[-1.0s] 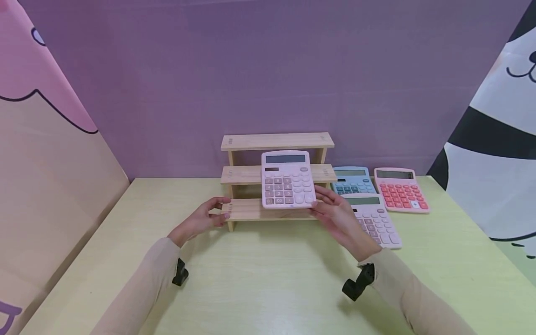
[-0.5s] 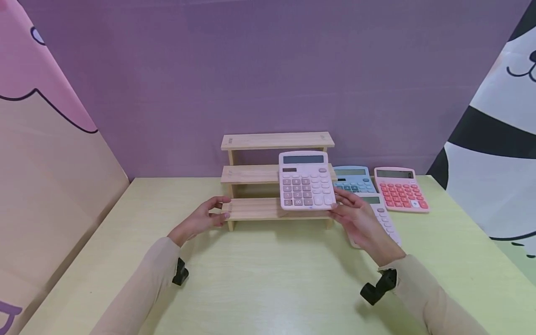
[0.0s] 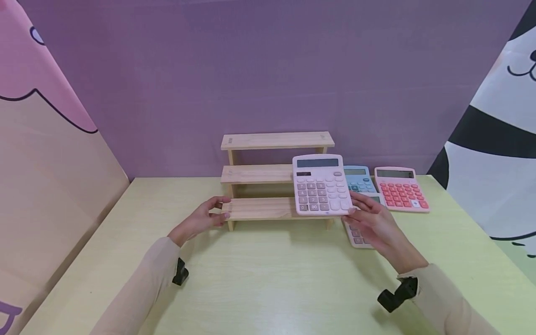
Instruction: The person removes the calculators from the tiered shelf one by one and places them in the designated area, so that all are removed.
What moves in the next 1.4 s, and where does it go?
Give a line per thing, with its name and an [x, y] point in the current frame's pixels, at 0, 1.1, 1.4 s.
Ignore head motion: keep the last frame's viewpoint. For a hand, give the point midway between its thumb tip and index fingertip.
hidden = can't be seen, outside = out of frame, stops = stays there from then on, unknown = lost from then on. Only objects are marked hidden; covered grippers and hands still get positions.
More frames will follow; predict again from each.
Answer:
pale pink calculator: [322, 185] [363, 193] [364, 194]
right hand: [354, 199] [400, 209] [400, 210]

